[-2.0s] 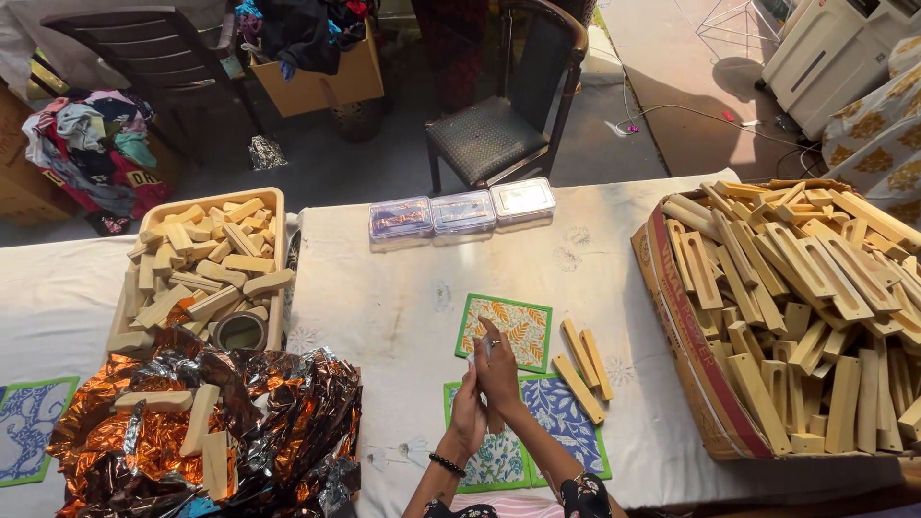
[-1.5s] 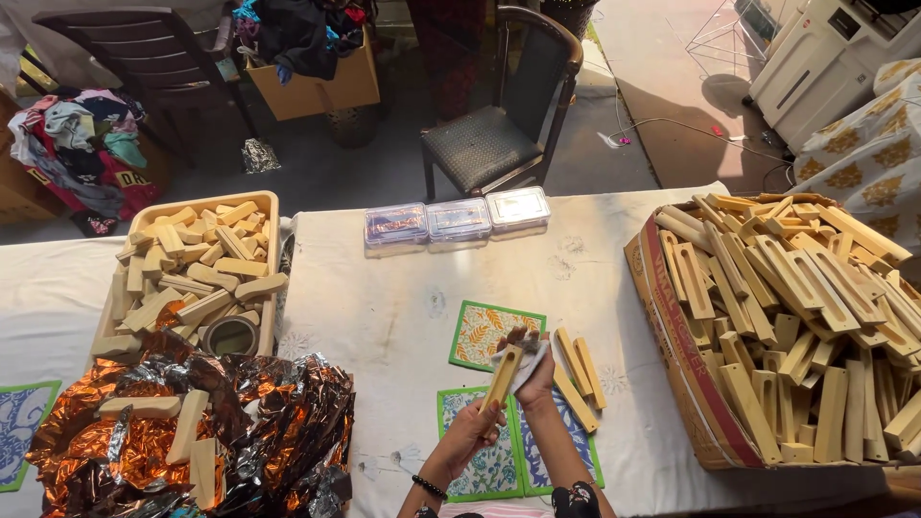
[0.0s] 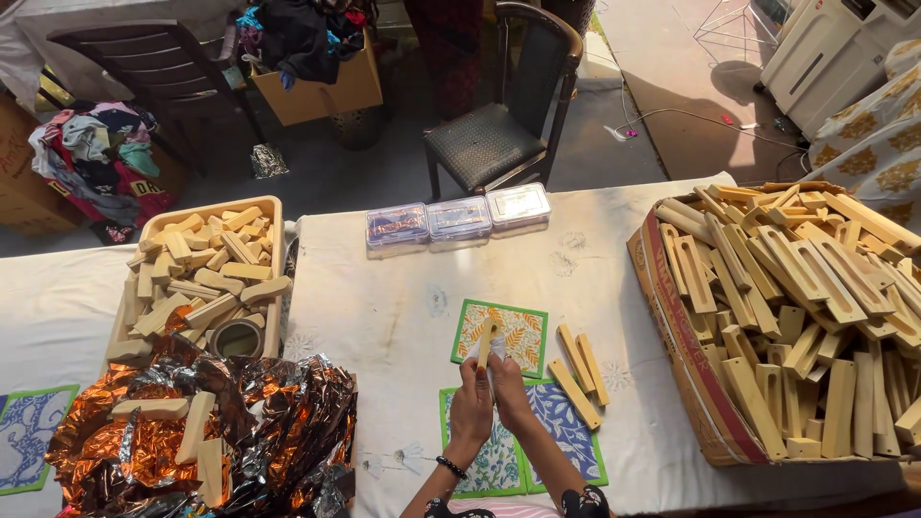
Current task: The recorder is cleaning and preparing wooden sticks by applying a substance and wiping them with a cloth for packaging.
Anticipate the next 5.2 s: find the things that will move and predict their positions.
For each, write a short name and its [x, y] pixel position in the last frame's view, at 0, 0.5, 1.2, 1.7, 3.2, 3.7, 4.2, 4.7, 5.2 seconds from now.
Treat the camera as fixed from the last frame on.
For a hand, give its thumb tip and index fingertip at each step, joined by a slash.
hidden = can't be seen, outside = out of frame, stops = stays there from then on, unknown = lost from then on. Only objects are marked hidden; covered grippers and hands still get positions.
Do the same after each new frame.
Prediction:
slotted wooden stick: [485, 351] [491, 357] [507, 415] [486, 403] [383, 378] stops
slotted wooden stick: [574, 394] [574, 394] [574, 394] [574, 394] [501, 376] [508, 397] [503, 413] [484, 397] [468, 422]
small white cloth: [497, 350] [471, 359] [507, 386] [518, 377] [508, 378] [507, 379] [499, 383] [497, 387] [473, 416]
left hand: [481, 369]/[479, 361] [474, 369]/[485, 399] [489, 397]/[505, 437] [463, 398]/[466, 420] [507, 394]/[506, 414] [514, 405]/[502, 430] [478, 398]/[504, 436] [475, 399]/[497, 427] [456, 421]/[476, 454]
right hand: [489, 354]/[478, 362] [486, 360]/[474, 365] [507, 355]/[509, 363] [504, 362]/[511, 375] [491, 376]/[482, 357] [505, 353]/[510, 365] [500, 357]/[498, 373] [526, 353]/[476, 359] [469, 409]/[456, 408]

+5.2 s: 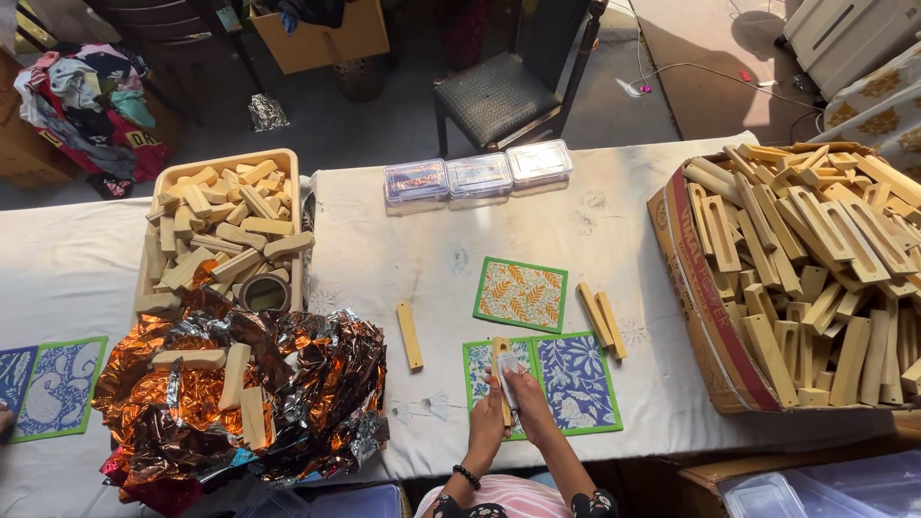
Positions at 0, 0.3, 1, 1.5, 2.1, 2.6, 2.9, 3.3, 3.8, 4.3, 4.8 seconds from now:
slotted wooden stick: [504, 380] [511, 379] [558, 347] [526, 364] [513, 370] [512, 370] [525, 359] [529, 365] [517, 366] stops
small white cloth: [509, 374] [526, 350] [572, 316] [560, 342] [502, 379] [501, 381] [551, 358] [551, 361] [543, 340] [527, 354] [515, 356]
left hand: [493, 380]/[512, 410] [504, 379]/[514, 416] [545, 349]/[559, 351] [524, 386]/[509, 368] [497, 397]/[490, 376] [503, 390]/[491, 378] [512, 399]/[497, 366] [510, 394]/[512, 351] [497, 380]/[498, 370] [496, 383]/[488, 353] [501, 379]/[484, 358]
right hand: [507, 368]/[492, 368] [517, 349]/[509, 355] [567, 315]/[567, 304] [560, 345]/[557, 339] [507, 389]/[507, 384] [504, 381]/[507, 381] [546, 354]/[547, 349] [549, 359]/[544, 355] [543, 337]/[545, 328] [529, 360]/[527, 349] [522, 374]/[512, 357]

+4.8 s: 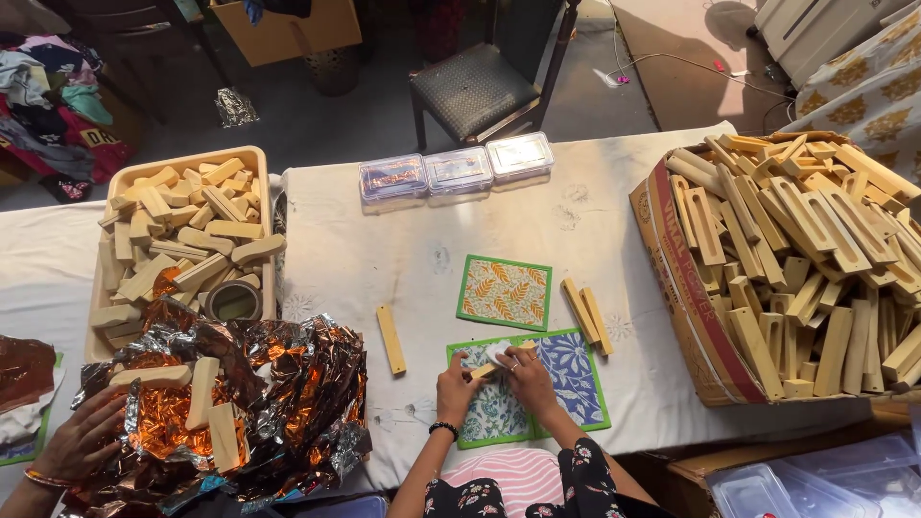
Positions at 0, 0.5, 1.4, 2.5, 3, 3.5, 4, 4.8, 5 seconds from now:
slotted wooden stick: [497, 363] [497, 362] [493, 352] [495, 347] [489, 357] [490, 357] [517, 352] [500, 369] [507, 359]
small white cloth: [499, 354] [487, 360] [486, 356] [490, 346] [510, 333] [500, 332] [492, 367] [510, 349] [491, 372]
left hand: [484, 377]/[467, 355] [480, 383]/[469, 364] [469, 359]/[467, 354] [471, 367]/[466, 363] [489, 380]/[473, 368] outside/[691, 490] [565, 497]/[575, 466] [489, 386]/[481, 372] [482, 385]/[476, 376]
right hand: [506, 372]/[496, 354] [494, 374]/[485, 358] [495, 366]/[481, 353] [498, 360]/[484, 346] [518, 347]/[506, 334] [506, 344]/[493, 337] [510, 371]/[494, 362] [521, 362]/[510, 347] [508, 383]/[490, 368]

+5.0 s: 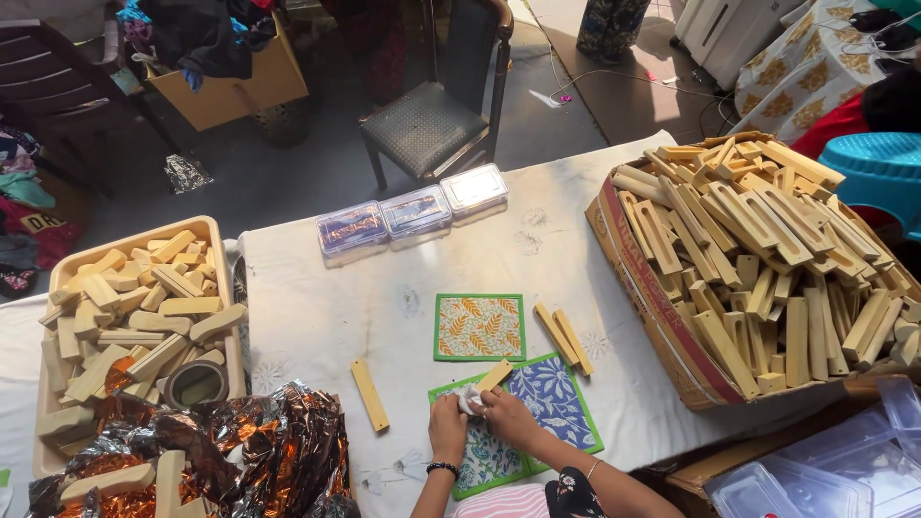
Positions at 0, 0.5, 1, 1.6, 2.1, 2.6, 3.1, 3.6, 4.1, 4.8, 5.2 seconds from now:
slotted wooden stick: [486, 384] [488, 382] [478, 387] [474, 377] [467, 381] stops
small white cloth: [472, 400] [471, 389] [493, 368] [515, 347] [464, 385] [476, 367] [476, 376] [476, 384] [474, 387] [483, 357] [488, 357]
left hand: [466, 414]/[459, 405] [468, 411]/[459, 399] [470, 409]/[458, 398] [460, 396]/[468, 407] [462, 411]/[450, 396] stops
right hand: [490, 409]/[471, 396] [485, 398]/[470, 386] [498, 386]/[483, 372] [514, 350]/[515, 337] [477, 392]/[460, 380] [481, 377]/[481, 375] [463, 401]/[468, 395] [475, 392]/[471, 389] [474, 395]/[468, 389] [481, 374]/[471, 367] [488, 371]/[478, 365]

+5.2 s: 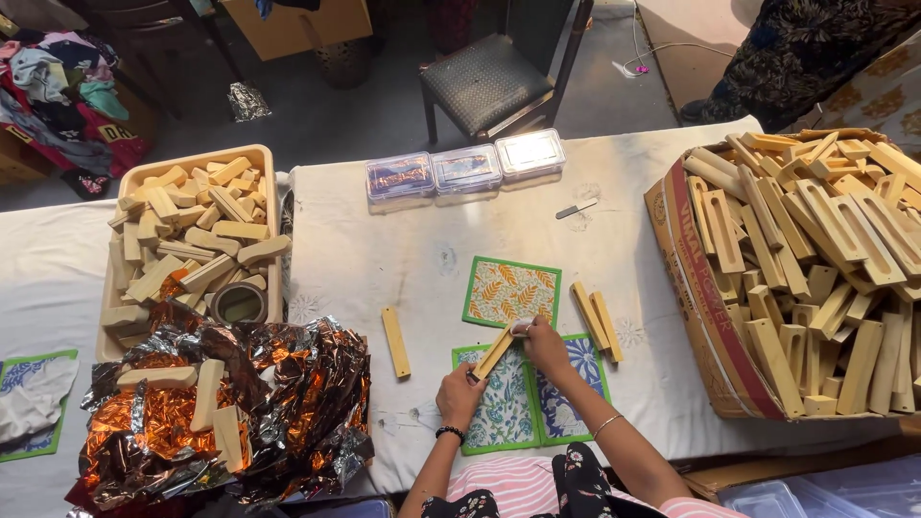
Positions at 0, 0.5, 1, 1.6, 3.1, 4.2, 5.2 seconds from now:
slotted wooden stick: [495, 353] [494, 350] [499, 344] [487, 335] [508, 350] [507, 349] [438, 320]
small white cloth: [521, 329] [516, 330] [522, 320] [488, 342] [492, 366] [484, 362] [586, 380]
left hand: [486, 380]/[476, 366] [487, 379]/[476, 365] [485, 367]/[483, 369] [461, 352]/[481, 363] [485, 377]/[480, 355] [481, 374]/[477, 356] [509, 351]/[486, 334]
right hand: [519, 343]/[510, 335] [521, 338]/[507, 331] [522, 335]/[509, 320] [497, 348]/[484, 335] [496, 385]/[487, 368] [492, 361]/[495, 363] [590, 379]/[586, 375]

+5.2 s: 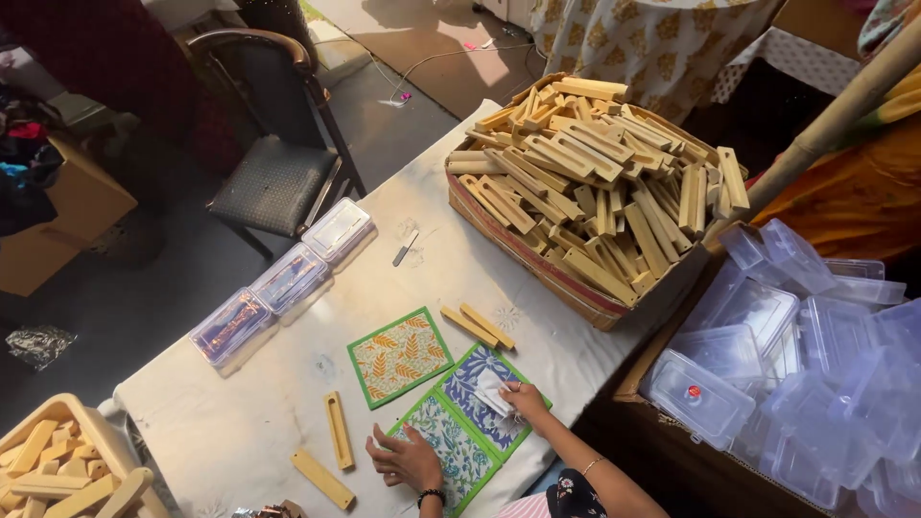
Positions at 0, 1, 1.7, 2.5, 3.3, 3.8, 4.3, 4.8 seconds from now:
slotted wooden stick: [469, 327] [462, 358] [443, 411] [438, 415] [423, 463] [419, 462] [423, 464] [426, 431]
small white cloth: [495, 391] [493, 403] [429, 435] [455, 390] [431, 433] [431, 434] [424, 440] [417, 446]
left hand: [408, 422]/[377, 423] [459, 375]/[445, 362] [422, 440]/[418, 429] [430, 445]/[417, 434] unknown
right hand: [497, 389]/[493, 387] [496, 400]/[492, 397] [437, 441]/[432, 434] [453, 395]/[453, 395] [439, 446]/[434, 444] [440, 446]/[426, 441] [440, 430]/[427, 424] [423, 458]/[417, 450]

